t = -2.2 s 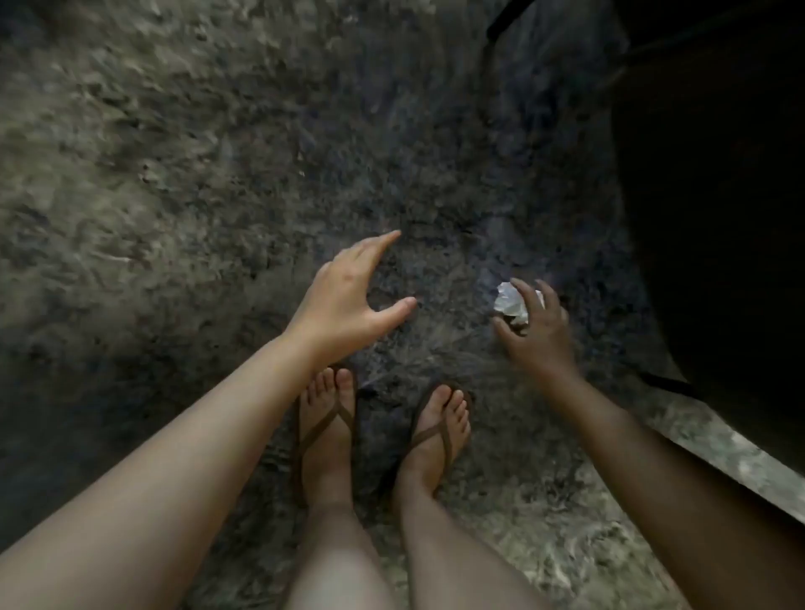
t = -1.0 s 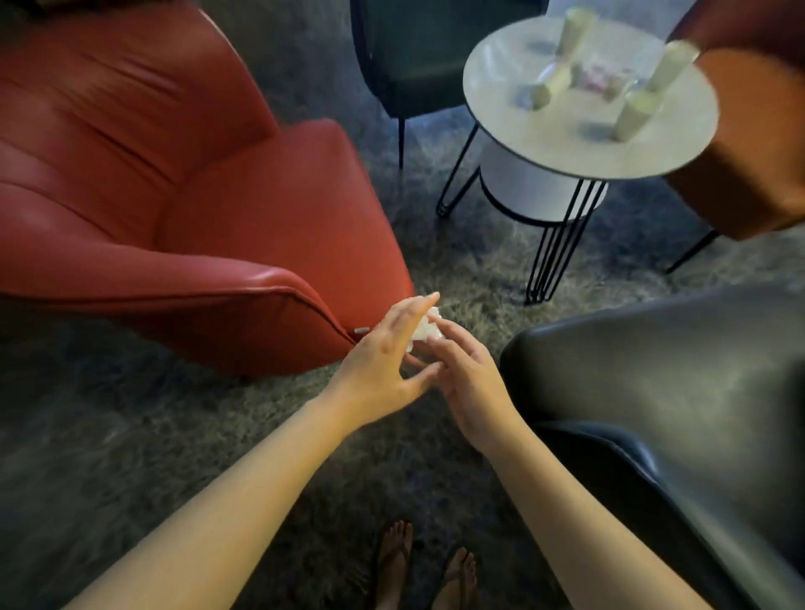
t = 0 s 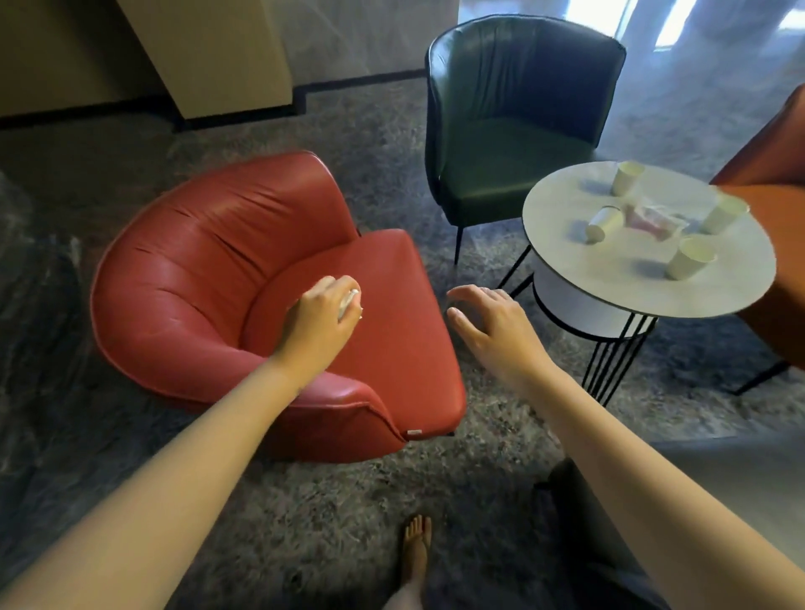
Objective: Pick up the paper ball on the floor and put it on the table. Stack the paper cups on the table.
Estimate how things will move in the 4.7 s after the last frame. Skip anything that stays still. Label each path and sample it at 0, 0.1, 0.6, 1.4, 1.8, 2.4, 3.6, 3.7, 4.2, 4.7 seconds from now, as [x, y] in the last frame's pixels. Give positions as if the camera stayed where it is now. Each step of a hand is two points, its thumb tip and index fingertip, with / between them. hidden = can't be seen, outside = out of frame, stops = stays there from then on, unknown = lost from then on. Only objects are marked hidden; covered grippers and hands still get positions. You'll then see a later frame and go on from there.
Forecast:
crumpled white paper ball: [350, 302] [345, 271] [581, 210] [770, 182] [602, 116] [588, 176] hidden hidden hidden hidden
white paper cup: [604, 224] [604, 224] [604, 224] [604, 224] [604, 224] [604, 224] [596, 166] stops
left hand: [353, 293]/[353, 297] [350, 261]/[350, 266] [593, 205]/[589, 206] [788, 175]/[780, 178] [613, 107]/[609, 113] [596, 171]/[593, 174] [596, 179]/[600, 158] [597, 178]/[600, 158] [593, 175]/[597, 158] [592, 184]/[597, 164]
right hand: [450, 305]/[448, 294] [445, 281]/[446, 268] [675, 272]/[683, 264] outside [683, 152]/[698, 143] [603, 204]/[620, 198] [618, 170]/[639, 160] [615, 168]/[638, 160] [608, 176]/[639, 161] [619, 186]/[631, 173]

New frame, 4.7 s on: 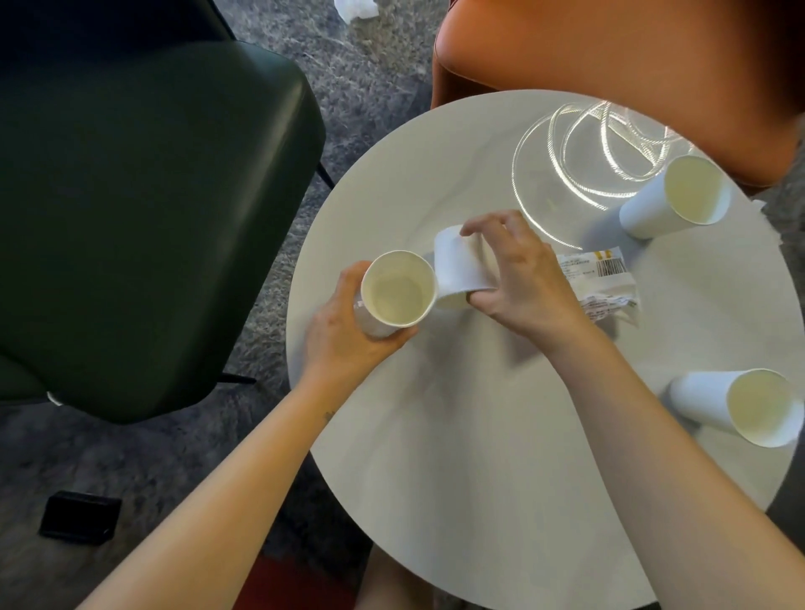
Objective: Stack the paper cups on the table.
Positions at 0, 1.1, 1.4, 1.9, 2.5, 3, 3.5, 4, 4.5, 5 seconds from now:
crumpled white paper ball: hidden [398, 329] [451, 331] [504, 319] [482, 350] [487, 357] [502, 325] [476, 334] [474, 349] [461, 390]
white paper cup: [396, 293] [423, 319] [500, 320] [594, 303] [609, 364] [609, 364] [623, 346] hidden hidden hidden
white paper cup: [463, 260] [440, 293] [489, 302] [536, 296] hidden hidden hidden hidden hidden hidden
white paper cup: [677, 197] [677, 197] [677, 197] [672, 193] [544, 288] [550, 305] [551, 300] hidden hidden hidden
white paper cup: [738, 404] [738, 404] [738, 404] [738, 404] [738, 404] [738, 404] [715, 385] [533, 287] [516, 312] [522, 307]
pink and white printed wrapper: [597, 284] [597, 284] [597, 284] [597, 284] [597, 284] [597, 284] [597, 284] [597, 284] [597, 284] [581, 320]
left hand: [418, 328]/[376, 264] [453, 336]/[412, 257] [503, 345]/[478, 267] [552, 338]/[536, 260] [534, 367]/[503, 266] [535, 372]/[510, 270] [554, 343]/[528, 260] [521, 346]/[488, 274] [523, 360]/[488, 279] [506, 394]/[463, 321]
right hand: [474, 290]/[463, 231] [478, 270]/[466, 269] [538, 244]/[558, 213] [653, 200]/[685, 150] [523, 317]/[531, 247] [640, 341]/[687, 266] [697, 383]/[749, 338] [510, 306]/[530, 230] [485, 335]/[512, 247] [555, 347]/[578, 276]

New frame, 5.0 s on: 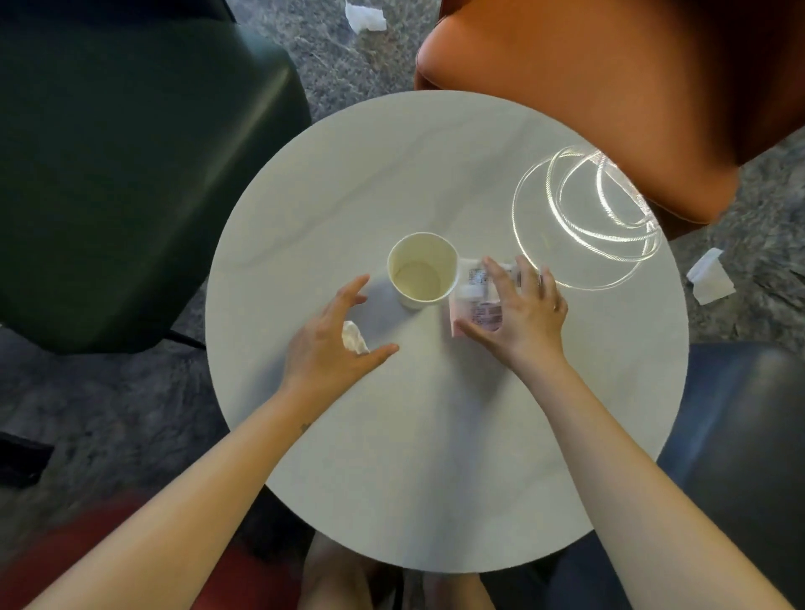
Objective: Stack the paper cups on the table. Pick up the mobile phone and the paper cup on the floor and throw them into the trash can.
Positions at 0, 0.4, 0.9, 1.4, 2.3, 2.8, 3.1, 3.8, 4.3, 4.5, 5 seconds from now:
crumpled white paper ball: [353, 337] [381, 426] hidden hidden hidden hidden hidden hidden hidden hidden hidden
white paper cup: [421, 269] [421, 269] [421, 269] [421, 269] [411, 274] [111, 301] outside outside outside outside outside
pink and white printed wrapper: [482, 297] [461, 388] [363, 452] [342, 467] [251, 443] outside outside hidden hidden hidden hidden
left hand: [395, 348]/[365, 275] [421, 420]/[383, 370] [387, 422]/[313, 361] [362, 416]/[341, 374] [297, 415]/[266, 397] [54, 427]/[28, 370] outside outside outside outside outside
right hand: [457, 319]/[487, 258] [473, 392]/[466, 358] [386, 453]/[369, 386] [356, 444]/[331, 387] [388, 303]/[382, 246] [100, 349]/[18, 277] outside unknown

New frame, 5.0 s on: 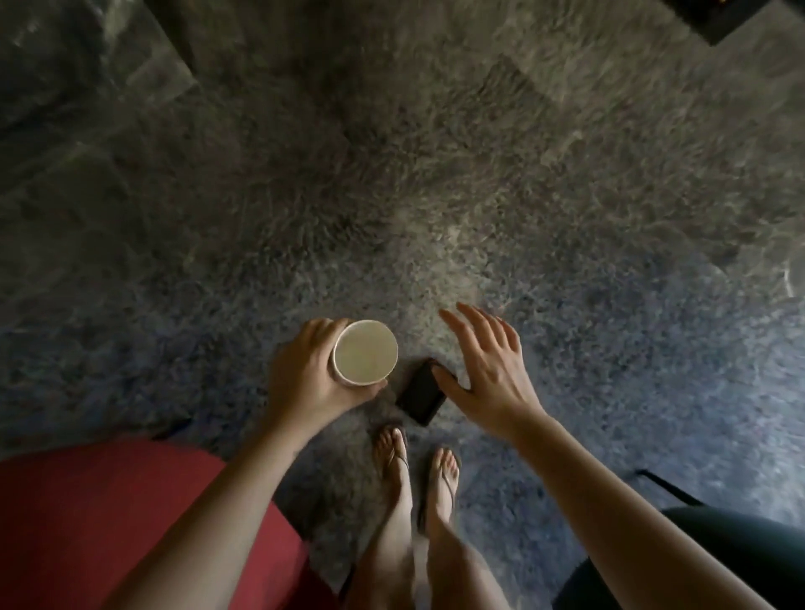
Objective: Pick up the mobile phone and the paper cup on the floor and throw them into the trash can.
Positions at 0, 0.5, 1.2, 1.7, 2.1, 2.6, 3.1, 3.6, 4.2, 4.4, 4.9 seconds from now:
white paper cup: [365, 353] [379, 376] [386, 345] outside hidden hidden hidden hidden hidden outside outside
black plastic tray: [425, 391] [423, 391] [450, 348] [304, 7] outside hidden hidden hidden outside outside hidden
left hand: [385, 382]/[350, 332] [391, 392]/[371, 365] [402, 365]/[377, 331] outside unknown
right hand: [432, 362]/[444, 308] [427, 410]/[405, 373] [450, 370]/[429, 326] [274, 71]/outside unknown

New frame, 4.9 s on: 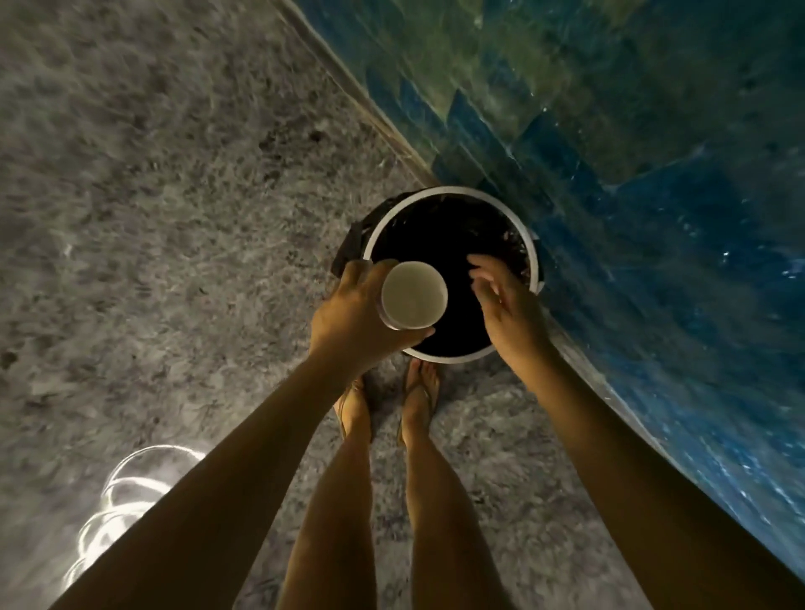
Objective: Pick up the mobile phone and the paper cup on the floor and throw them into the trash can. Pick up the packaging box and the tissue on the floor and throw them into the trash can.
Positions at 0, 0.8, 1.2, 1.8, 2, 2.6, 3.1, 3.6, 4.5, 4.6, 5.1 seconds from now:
pink and white printed wrapper: hidden [465, 293] [435, 286] hidden hidden hidden hidden hidden hidden hidden hidden
left hand: [428, 335]/[397, 265] [469, 302]/[458, 228] [430, 236]/[396, 144] unknown
right hand: [467, 281]/[469, 255] [513, 273]/[533, 244] [442, 209]/[464, 143] unknown

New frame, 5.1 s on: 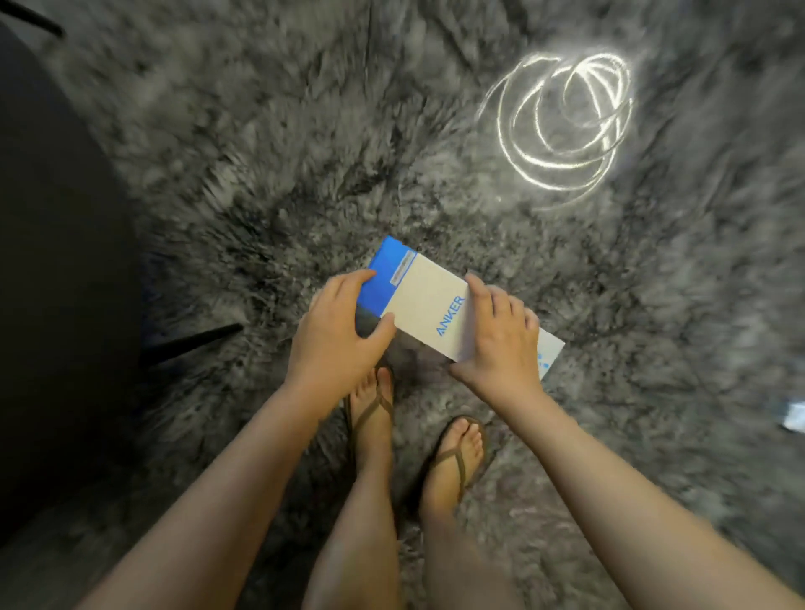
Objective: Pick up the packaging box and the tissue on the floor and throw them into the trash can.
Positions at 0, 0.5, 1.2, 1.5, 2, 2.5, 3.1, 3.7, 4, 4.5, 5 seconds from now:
blue and white Anker box: [453, 313] hidden hidden outside [287, 56] outside hidden hidden hidden hidden hidden

